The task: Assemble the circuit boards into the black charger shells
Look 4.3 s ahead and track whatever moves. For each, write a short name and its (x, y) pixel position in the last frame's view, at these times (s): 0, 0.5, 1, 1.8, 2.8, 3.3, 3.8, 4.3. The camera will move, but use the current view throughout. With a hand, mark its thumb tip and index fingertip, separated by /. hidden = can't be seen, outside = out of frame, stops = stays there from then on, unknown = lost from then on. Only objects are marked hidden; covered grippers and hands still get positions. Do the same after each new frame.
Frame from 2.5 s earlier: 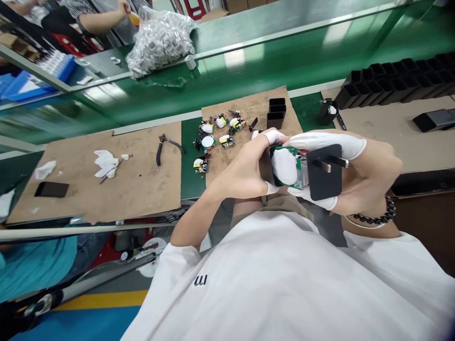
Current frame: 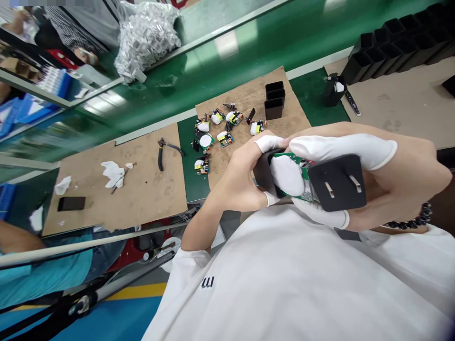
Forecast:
black charger shell: (264, 173) (259, 158) (250, 166) (237, 170) (237, 174) (236, 174) (236, 170) (252, 164)
circuit board with black plug cap: (291, 176) (282, 159) (277, 164) (268, 171) (261, 178) (259, 178) (257, 173) (253, 161)
left hand: (290, 195)/(295, 149) (281, 177)/(276, 137) (266, 192)/(251, 144) (261, 206)/(249, 133) (261, 213)/(252, 139) (258, 210)/(249, 141) (261, 205)/(251, 140) (269, 175)/(255, 150)
right hand: (302, 188)/(281, 159) (283, 180)/(279, 143) unknown

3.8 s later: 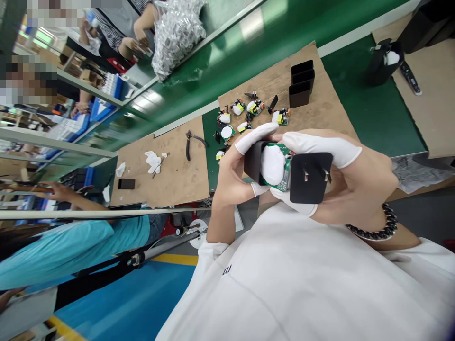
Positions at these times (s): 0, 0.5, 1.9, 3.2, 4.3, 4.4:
black charger shell: (253, 161) (272, 156) (293, 151) (293, 150) (291, 152) (288, 152)
circuit board with black plug cap: (275, 165) (272, 152) (286, 147) (284, 144) hidden hidden
left hand: (278, 198)/(271, 130) (289, 168)/(276, 141) (295, 156)/(289, 136) (271, 167)/(258, 155) (287, 162)/(271, 142) (286, 163)/(268, 142)
right hand: (281, 183)/(279, 146) (268, 165)/(268, 127) (290, 144)/(284, 138) (287, 151)/(288, 146) (289, 145)/(278, 156) (287, 147)/(277, 155)

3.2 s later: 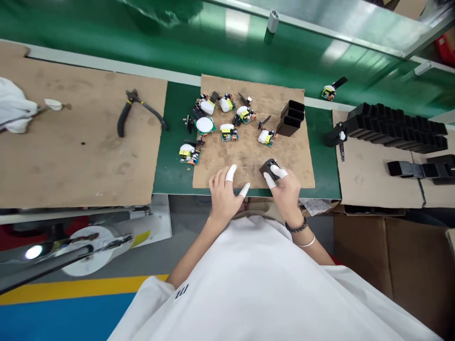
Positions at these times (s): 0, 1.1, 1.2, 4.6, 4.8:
black charger shell: (269, 170) (274, 175) (272, 174) (302, 156) (302, 156)
circuit board with black plug cap: (273, 168) hidden hidden (305, 154) (305, 154)
black charger shell: (288, 126) (288, 126) (288, 126) (242, 140) (222, 162)
left hand: (245, 181)/(235, 165) (278, 189)/(269, 165) (278, 191)/(268, 164) (243, 149)/(236, 133) (225, 167)/(218, 155)
right hand: (269, 172)/(269, 167) (284, 174)/(265, 177) (284, 176)/(266, 177) unknown

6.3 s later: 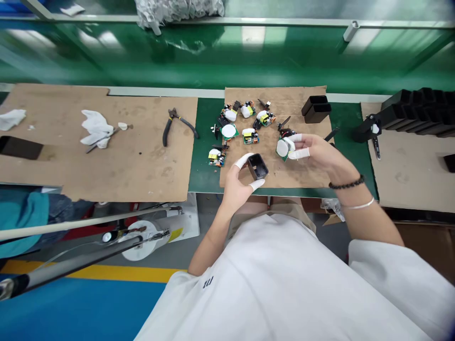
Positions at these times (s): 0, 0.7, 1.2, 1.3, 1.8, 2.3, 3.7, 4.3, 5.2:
black charger shell: (257, 167) (288, 182) (298, 186) (299, 187) (296, 189) (283, 179) (275, 170) stops
circuit board with black plug cap: (284, 149) (337, 192) (343, 199) (343, 200) (331, 201) (304, 186) (282, 166) (286, 166) (279, 167)
left hand: (263, 179)/(252, 153) (296, 194)/(300, 158) (304, 197)/(314, 163) (305, 198)/(316, 164) (308, 201)/(313, 168) (292, 194)/(286, 163) (278, 177)/(275, 157) (279, 179)/(276, 158) (275, 179)/(274, 160)
right hand: (282, 157)/(283, 149) (323, 211)/(324, 176) (326, 213)/(330, 183) (327, 214)/(330, 184) (313, 213)/(322, 188) (291, 195)/(292, 174) (294, 171)/(287, 169) (290, 169)/(289, 167) (279, 172)/(277, 171)

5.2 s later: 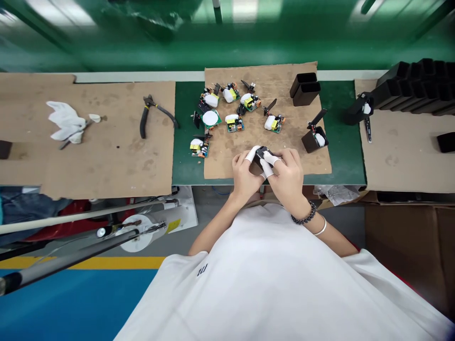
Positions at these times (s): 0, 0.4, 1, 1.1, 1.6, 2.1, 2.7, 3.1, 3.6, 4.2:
black charger shell: (260, 159) (267, 157) (264, 158) (265, 159) (270, 168) (273, 172) (262, 176) (261, 180) (257, 185) (257, 217)
circuit board with black plug cap: (264, 155) (270, 154) (267, 155) (267, 157) (273, 170) (276, 175) (265, 177) (266, 178) (263, 184) (263, 213)
left hand: (262, 169)/(259, 148) (249, 171)/(242, 155) (263, 172)/(254, 149) (266, 172)/(255, 149) (273, 187)/(263, 150) (276, 188)/(269, 153) (263, 182)/(269, 157) (258, 184)/(262, 168) (257, 191)/(253, 180) (247, 220)/(257, 209)
right hand: (264, 162)/(262, 160) (269, 162)/(268, 153) (263, 167)/(261, 158) (264, 171)/(264, 157) (273, 186)/(276, 156) (275, 190)/(282, 163) (268, 180)/(264, 162) (272, 180)/(265, 172) (267, 187)/(261, 183) (269, 216)/(271, 207)

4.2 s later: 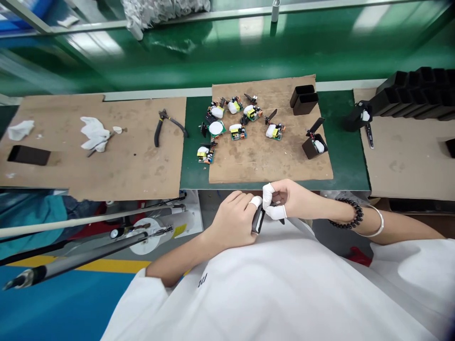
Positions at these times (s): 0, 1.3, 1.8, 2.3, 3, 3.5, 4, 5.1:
black charger shell: (257, 220) (189, 160) (122, 190) (117, 195) (136, 188) (191, 215) (34, 240) (243, 169)
circuit board with black plug cap: (262, 216) (190, 160) (125, 187) (119, 193) (142, 182) (202, 209) (267, 120) (257, 124)
black-handled pliers: (166, 121) (166, 121) (159, 122) (163, 132) (195, 191) (235, 210) (294, 146) (263, 159)
left hand: (248, 223)/(257, 212) (209, 153)/(186, 146) (144, 169)/(100, 164) (143, 177)/(88, 169) (157, 173)/(105, 167) (178, 208)/(187, 193) (115, 209)/(81, 213) (248, 174)/(248, 159)

